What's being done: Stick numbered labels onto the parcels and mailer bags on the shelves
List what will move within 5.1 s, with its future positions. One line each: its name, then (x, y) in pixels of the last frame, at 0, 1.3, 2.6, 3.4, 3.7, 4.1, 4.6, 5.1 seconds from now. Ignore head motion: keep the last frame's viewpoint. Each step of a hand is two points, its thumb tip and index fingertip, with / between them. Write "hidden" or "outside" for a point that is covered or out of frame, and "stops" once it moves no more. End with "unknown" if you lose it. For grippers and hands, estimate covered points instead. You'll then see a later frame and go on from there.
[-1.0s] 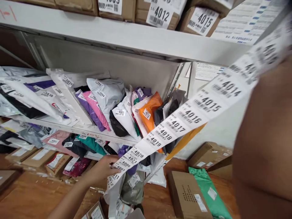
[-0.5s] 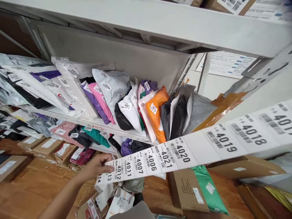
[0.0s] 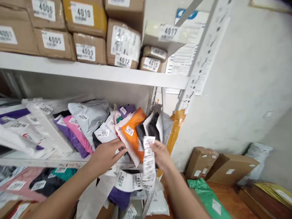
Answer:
long strip of numbered labels: (147, 170) (137, 150) (133, 144) (149, 152) (147, 151) (146, 151) (150, 153) (153, 161)
number label 4015: hidden hidden hidden (154, 135) (154, 130) (152, 129) stops
number label 4016: hidden hidden hidden hidden hidden hidden (154, 137) (161, 148)
black mailer bag: (154, 127) (154, 127) (154, 127) (156, 127) (157, 121) (156, 121) (156, 122) (155, 137)
left hand: (126, 149)/(124, 151) (143, 120)/(142, 121) (142, 126)/(140, 124) (149, 127)/(151, 125) (155, 127)/(151, 129) (155, 129)/(151, 128) (152, 128)/(153, 126) (149, 131)/(153, 127)
right hand: (150, 142)/(149, 142) (146, 135)/(142, 136) (143, 128)/(139, 130) (155, 137)/(151, 135) (155, 132)/(151, 135) (155, 130)/(153, 137) (155, 136)/(151, 135) (158, 149)/(154, 147)

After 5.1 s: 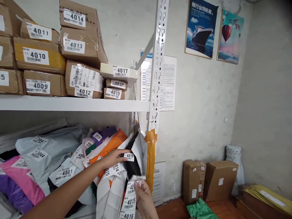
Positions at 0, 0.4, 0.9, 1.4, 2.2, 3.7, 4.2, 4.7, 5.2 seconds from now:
long strip of numbered labels: (130, 201) (130, 190) (122, 184) (124, 186) (129, 189) hidden hidden outside outside
number label 4015: (129, 156) hidden hidden hidden hidden hidden hidden hidden (138, 154)
number label 4016: (138, 178) (137, 159) (135, 151) (134, 152) hidden hidden hidden hidden hidden
number label 4017: hidden (128, 202) (122, 185) (124, 189) (130, 181) hidden hidden hidden hidden
number label 4018: hidden (124, 215) (116, 198) (119, 202) (129, 191) hidden hidden hidden hidden
left hand: (126, 159)/(131, 151) (136, 151)/(132, 153) (136, 147)/(133, 146) (135, 149)/(133, 148) (118, 178)/(120, 171) unknown
right hand: (134, 182)/(132, 178) (138, 163)/(135, 160) (137, 148)/(135, 151) (135, 154)/(134, 157) (138, 153)/(139, 160) outside outside outside outside

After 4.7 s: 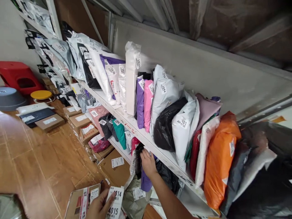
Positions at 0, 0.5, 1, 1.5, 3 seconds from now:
long strip of numbered labels: (114, 204) (136, 175) (135, 167) (132, 171) (136, 170)
small black mailer bag: (139, 159) (142, 155) (142, 156) (138, 154) (140, 148)
small purple mailer bag: (146, 179) (149, 179) hidden hidden (161, 176)
left hand: (116, 192)/(115, 200) (138, 161)/(138, 165) (139, 149)/(135, 155) (133, 157)/(130, 162) (147, 157)/(145, 155)
right hand: (143, 158)/(139, 154) (151, 165)/(149, 157) (144, 158)/(139, 149) (143, 158)/(137, 148) unknown

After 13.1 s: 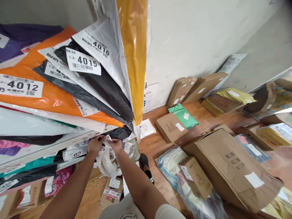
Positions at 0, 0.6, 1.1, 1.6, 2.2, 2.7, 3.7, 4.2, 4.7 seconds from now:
long strip of numbered labels: (105, 158) (112, 158) (118, 159) (117, 160) (127, 154) (126, 157) (115, 150) (125, 154) (129, 148)
crumpled dark grey mailer bag: (120, 133) (117, 135) (111, 136) (111, 136) (123, 133) (120, 134) (125, 132) stops
left hand: (104, 136)/(104, 137) (106, 141)/(103, 137) (116, 147)/(116, 149) (115, 148)/(116, 154) (119, 124)/(117, 124) (114, 132)/(111, 132) (112, 133)/(111, 134) unknown
right hand: (109, 138)/(109, 141) (117, 144)/(118, 148) (119, 150)/(123, 141) (118, 158)/(119, 146) (133, 145)/(131, 144) (132, 151)/(129, 151) (116, 134)/(116, 139) (127, 147)/(126, 150) (137, 148)/(136, 147)

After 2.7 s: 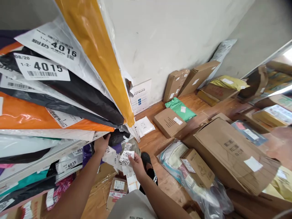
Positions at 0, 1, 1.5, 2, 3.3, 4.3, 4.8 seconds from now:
long strip of numbered labels: (123, 161) (112, 155) (123, 157) (125, 151) (123, 160) stops
crumpled dark grey mailer bag: (116, 137) (121, 134) (121, 135) (121, 136) (117, 137) (97, 142) (97, 142)
right hand: (129, 154)/(126, 154) (112, 137)/(112, 143) (124, 150)/(124, 153) (134, 149)/(133, 148) (128, 157)/(128, 154) (126, 151)/(126, 153) (124, 149)/(125, 153)

